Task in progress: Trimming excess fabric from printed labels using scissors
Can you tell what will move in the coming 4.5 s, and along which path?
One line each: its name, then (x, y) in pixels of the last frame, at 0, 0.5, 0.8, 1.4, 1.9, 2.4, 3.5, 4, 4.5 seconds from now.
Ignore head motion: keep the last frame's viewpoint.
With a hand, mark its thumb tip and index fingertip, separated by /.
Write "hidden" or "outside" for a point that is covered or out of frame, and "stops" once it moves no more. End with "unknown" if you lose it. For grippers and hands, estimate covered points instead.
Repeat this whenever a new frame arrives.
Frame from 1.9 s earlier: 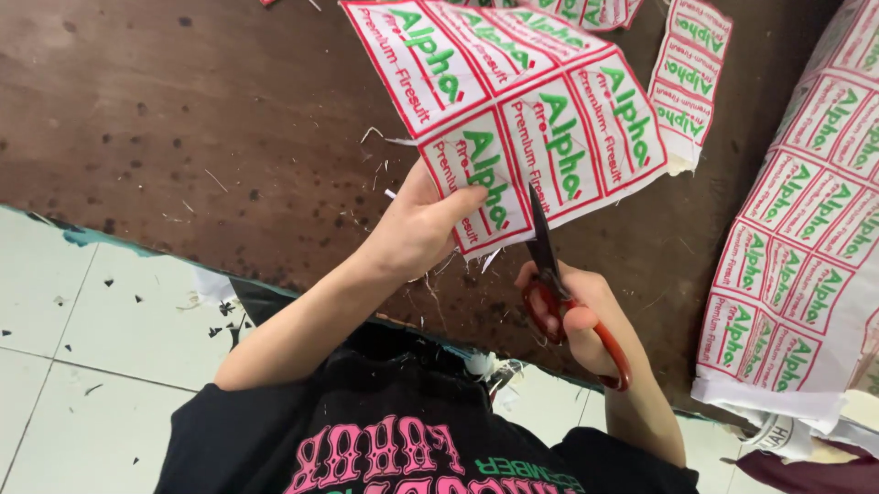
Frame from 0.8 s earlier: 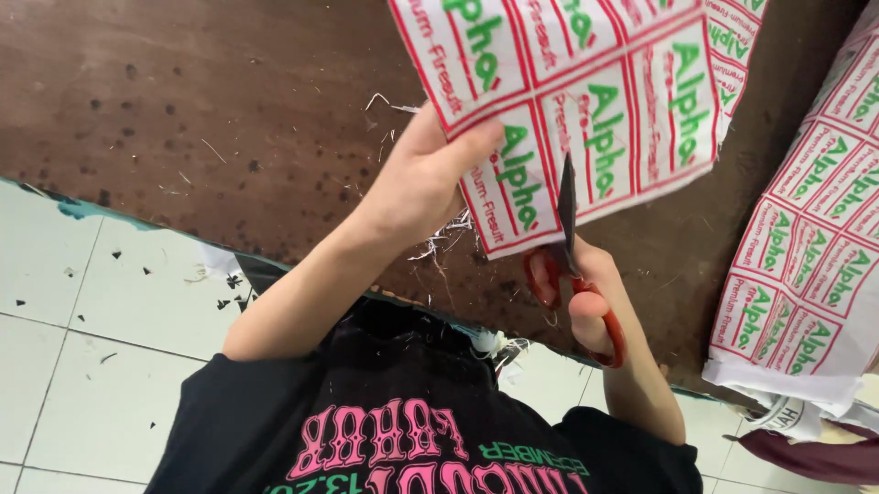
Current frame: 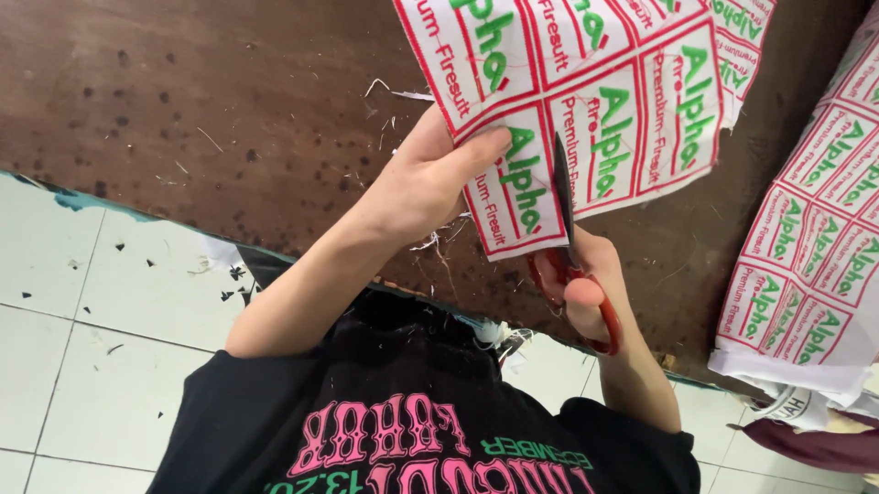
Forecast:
red-handled scissors: (571, 254) (567, 258) (566, 263) (561, 283) (552, 317) (554, 284) (546, 263) (541, 263) (538, 260)
sheet of four Alpha labels: (632, 58) (633, 83) (629, 101) (617, 123) (600, 183) (606, 161) (611, 176) (596, 170) (607, 187)
Alpha label with red border: (471, 55) (479, 71) (482, 90) (473, 98) (468, 153) (469, 135) (483, 145) (483, 166) (490, 173)
Alpha label with red border: (512, 182) (513, 201) (514, 213) (506, 221) (506, 279) (509, 262) (506, 258) (502, 270) (501, 277)
left hand: (501, 136)/(518, 100) (508, 154)/(529, 122) (513, 161)/(539, 130) (504, 168)/(528, 142) (496, 224)/(520, 210) (503, 205)/(527, 189) (516, 199)/(546, 186) (505, 183)/(537, 164) (509, 190)/(538, 164)
right hand: (591, 293)/(562, 279) (571, 297)/(557, 290) (574, 306)/(546, 284) (586, 321)/(532, 305) (566, 357)/(528, 329) (573, 338)/(535, 325) (559, 307)/(521, 301) (548, 308)/(503, 274) (556, 306)/(486, 259)

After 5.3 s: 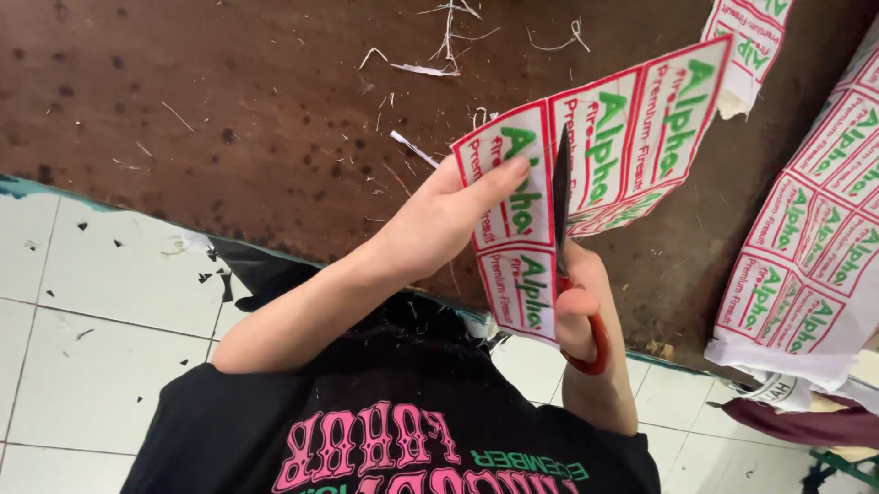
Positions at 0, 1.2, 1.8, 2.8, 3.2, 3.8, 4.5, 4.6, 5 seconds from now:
red-handled scissors: (562, 257) (555, 248) (556, 232) (581, 219) (579, 211) (634, 221) (628, 333) (627, 320) (630, 245)
sheet of four Alpha labels: (625, 185) (630, 181) (633, 186) (657, 196) (654, 195) (662, 192) stops
Alpha label with red border: (508, 181) (506, 184) (510, 188) (540, 189) (539, 192) (394, 148) (454, 158) (454, 157) (424, 171)
Alpha label with red border: (519, 292) (500, 288) (496, 290) (520, 290) (523, 292) (451, 256) (515, 265) (529, 259) (541, 226)
left hand: (523, 166)/(554, 150) (524, 178)/(563, 158) (521, 200)/(557, 173) (559, 205)/(572, 189) (555, 204)/(579, 178) (406, 114)/(467, 86) (452, 116)/(520, 121) (441, 112)/(515, 111) (419, 144)/(500, 109)
right hand: (581, 313)/(503, 259) (592, 289)/(487, 238) (589, 263)/(502, 240) (631, 239)/(549, 246) (626, 232)/(548, 247) (641, 211)/(608, 233) (665, 363)/(588, 314) (652, 358)/(588, 297) (592, 253)/(605, 220)

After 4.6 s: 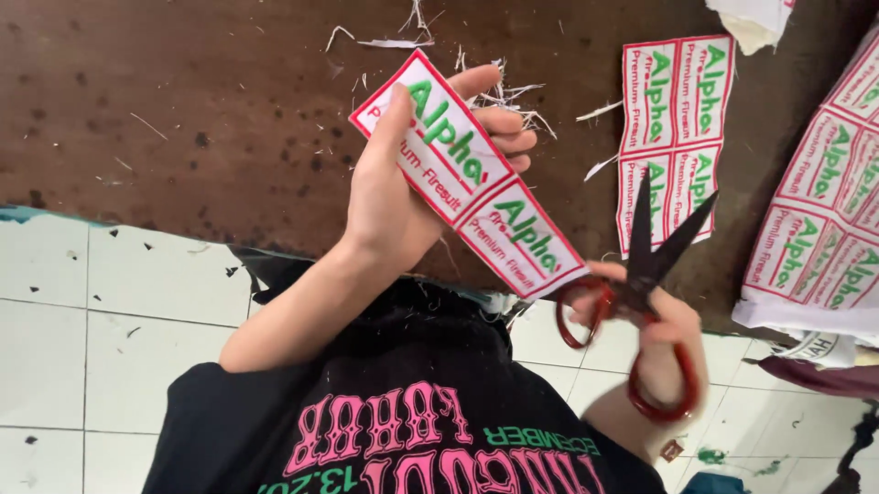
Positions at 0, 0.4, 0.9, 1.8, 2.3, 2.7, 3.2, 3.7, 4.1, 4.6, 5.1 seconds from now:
red-handled scissors: (639, 291) (639, 210) (759, 223) (657, 258) (611, 280) (598, 276) (593, 269) (588, 266) (587, 266) (578, 262) (570, 256)
Alpha label with red border: (431, 137) (404, 155) (458, 251) (468, 208) (473, 214) (473, 217) (471, 216) (471, 213) (472, 213) (466, 215) (463, 221)
Alpha label with red border: (522, 239) (535, 202) (635, 235) (559, 77) (577, 112) (573, 113) (563, 117) (559, 115) (557, 119) (551, 119) (553, 112)
left hand: (409, 91)/(494, 78) (380, 132)/(472, 80) (449, 264)/(485, 248) (461, 186)/(482, 168) (479, 192)/(506, 160) (484, 191)/(504, 158) (484, 191)/(505, 157) (484, 186)/(507, 151) (484, 188)/(502, 149) (480, 190)/(498, 152) (482, 195)/(502, 146)
right hand: (663, 332)/(598, 269) (599, 223)/(611, 185) (699, 230)/(714, 196) (634, 284)/(607, 227) (634, 333)/(555, 243) (624, 328)/(551, 264) (616, 321)/(556, 269) (615, 319)/(553, 266) (614, 317)/(552, 264) (612, 307)/(559, 278) (602, 304)/(560, 278)

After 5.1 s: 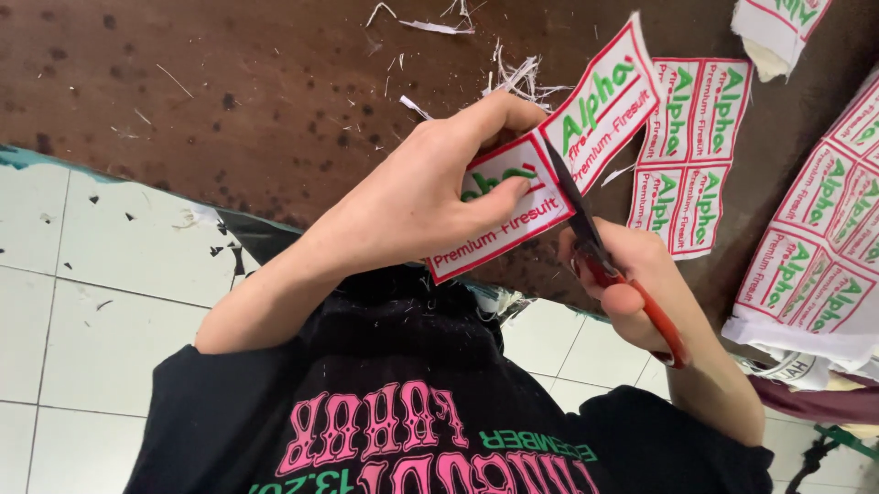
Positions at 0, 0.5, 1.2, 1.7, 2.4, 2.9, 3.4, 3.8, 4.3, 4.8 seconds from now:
red-handled scissors: (595, 254) (591, 251) (599, 260) (593, 261) (594, 243) (592, 237) (590, 229) (592, 228) (585, 220) (590, 233)
Alpha label with red border: (497, 209) (494, 215) (511, 221) (508, 224) (511, 216) (506, 217) (504, 210) (504, 206) (502, 206) (504, 221)
Alpha label with red border: (602, 107) (585, 103) (579, 129) (570, 126) (578, 116) (575, 119) (567, 114) (568, 123) (572, 121) (600, 176)
left hand: (519, 184)/(545, 137) (515, 186)/(545, 135) (528, 193)/(588, 111) (522, 195)/(587, 123) (531, 188)/(595, 118) (529, 191)/(593, 124) (529, 182)/(589, 117) (531, 182)/(587, 118) (529, 179)/(587, 111) (522, 200)/(586, 163)
right hand: (635, 299)/(575, 277) (629, 287)/(566, 271) (637, 304)/(563, 275) (639, 297)/(570, 278) (643, 280)/(564, 270) (637, 268)/(571, 267) (640, 261)/(564, 264) (657, 264)/(568, 263) (636, 252)/(561, 262) (647, 277)/(582, 266)

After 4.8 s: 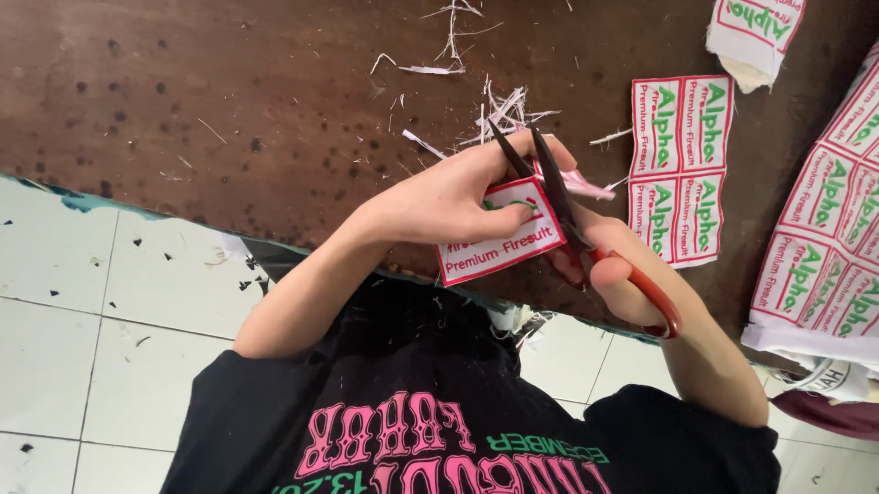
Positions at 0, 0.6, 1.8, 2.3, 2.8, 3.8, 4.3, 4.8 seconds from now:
red-handled scissors: (575, 236) (610, 223) (663, 209) (671, 203) (660, 203) (668, 204) (622, 225) (608, 227)
Alpha label with red border: (497, 231) (499, 223) (556, 221) (547, 203) (545, 172) (549, 180) (500, 158) (524, 183)
Alpha label with red border: (580, 184) (527, 78) stops
left hand: (512, 211)/(567, 174) (515, 199)/(552, 106) (527, 225)/(505, 211) (529, 205)/(539, 183) (538, 210)/(550, 211) (539, 205)/(552, 171) (522, 151)/(531, 120) (535, 177)/(542, 147)
right hand: (622, 269)/(576, 270) (677, 253)/(559, 220) (606, 223)/(607, 186) (619, 211)/(620, 177) (607, 211)/(606, 179) (628, 244)/(629, 158) (566, 273)/(640, 170) (552, 281)/(622, 189)

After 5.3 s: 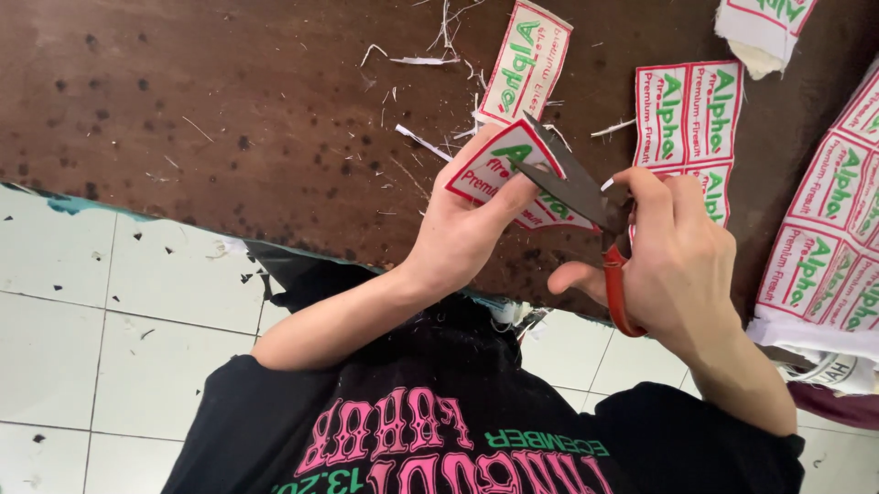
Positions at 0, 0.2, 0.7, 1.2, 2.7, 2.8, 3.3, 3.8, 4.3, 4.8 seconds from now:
red-handled scissors: (608, 224) (605, 225) (602, 224) (608, 224) (594, 220) (593, 220) (595, 225) (575, 218) (629, 241) (615, 246)
Alpha label with red border: (521, 180) (517, 183) (514, 181) (524, 184) (523, 192) (521, 192) (518, 199) (516, 210) (498, 201) hidden
left hand: (532, 177)/(540, 144) (531, 179)/(541, 155) (531, 174)/(536, 139) (527, 161)/(531, 153) (529, 171)/(528, 171) (529, 171)/(527, 172) (513, 153)/(515, 151) (526, 167)/(519, 179) (519, 163)/(517, 169) (562, 25)/(563, 4)
right hand: (549, 283)/(626, 182) (550, 283)/(620, 190) (551, 277)/(609, 203) (551, 273)/(623, 196) (540, 280)/(600, 187) (540, 275)/(597, 191) (546, 280)/(594, 182) (538, 279)/(579, 192) (585, 263)/(630, 215) (576, 260)/(635, 239)

